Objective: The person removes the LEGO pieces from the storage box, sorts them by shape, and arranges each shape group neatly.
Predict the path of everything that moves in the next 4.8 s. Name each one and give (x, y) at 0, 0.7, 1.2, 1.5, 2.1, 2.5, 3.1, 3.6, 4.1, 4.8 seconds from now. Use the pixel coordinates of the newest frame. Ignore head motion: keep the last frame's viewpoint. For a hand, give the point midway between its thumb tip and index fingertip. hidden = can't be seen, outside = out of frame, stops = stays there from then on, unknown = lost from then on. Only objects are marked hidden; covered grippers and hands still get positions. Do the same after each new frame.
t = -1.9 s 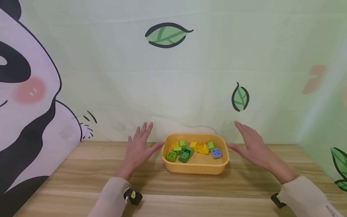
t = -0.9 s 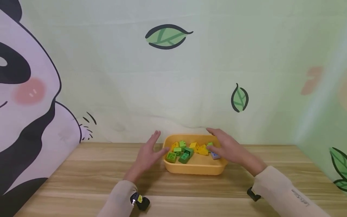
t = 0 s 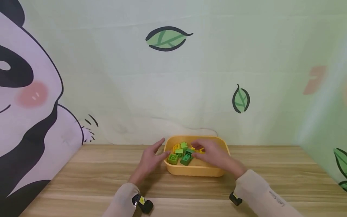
dark green sloped LEGO brick: (186, 160) (186, 160) (186, 161) (185, 161) (186, 161) (185, 161) (186, 156) (188, 152) (188, 155) (184, 163)
right hand: (188, 147) (182, 154) (182, 156) (180, 156) (180, 158) (181, 158) (181, 151) (183, 149) (185, 151) (181, 160)

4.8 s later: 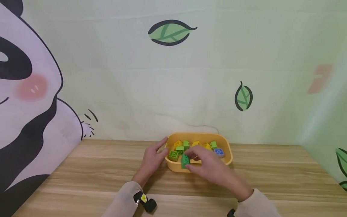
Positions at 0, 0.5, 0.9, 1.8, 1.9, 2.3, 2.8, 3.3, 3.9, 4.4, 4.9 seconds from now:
dark green sloped LEGO brick: (185, 161) (181, 169) (175, 179) (170, 182) (171, 182) (170, 184) (169, 186) stops
right hand: (182, 157) (177, 164) (170, 174) (166, 177) (166, 177) (166, 178) (165, 179) (164, 180) (165, 179) (168, 168) (175, 157)

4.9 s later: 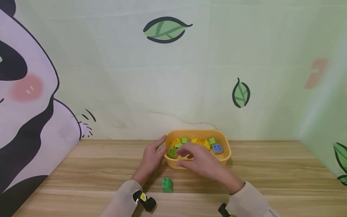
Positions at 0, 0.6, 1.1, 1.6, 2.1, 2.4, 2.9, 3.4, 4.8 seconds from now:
right hand: (174, 155) (182, 146) (183, 145) (183, 143) (186, 143) (186, 144) (187, 147) (186, 148) (188, 140)

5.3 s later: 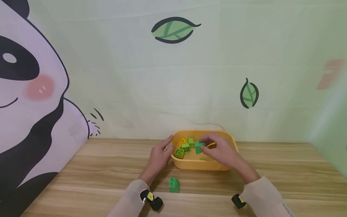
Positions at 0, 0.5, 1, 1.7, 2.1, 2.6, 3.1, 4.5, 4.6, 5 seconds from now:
dark green sloped LEGO brick: (200, 148) (199, 151) (198, 156) (196, 163) (193, 169) (191, 176) (191, 180) (190, 185) stops
right hand: (195, 142) (195, 146) (195, 150) (191, 157) (189, 162) (186, 168) (185, 173) (184, 178) (184, 178) unknown

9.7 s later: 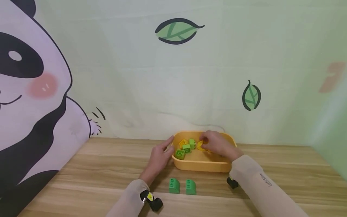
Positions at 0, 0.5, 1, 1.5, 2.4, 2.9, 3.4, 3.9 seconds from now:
yellow curved LEGO brick: (201, 145) (202, 147) (202, 146) (201, 145) (201, 153) (204, 165) (207, 171) (210, 180)
right hand: (196, 141) (197, 143) (197, 142) (198, 141) (198, 149) (200, 158) (202, 163) (203, 172)

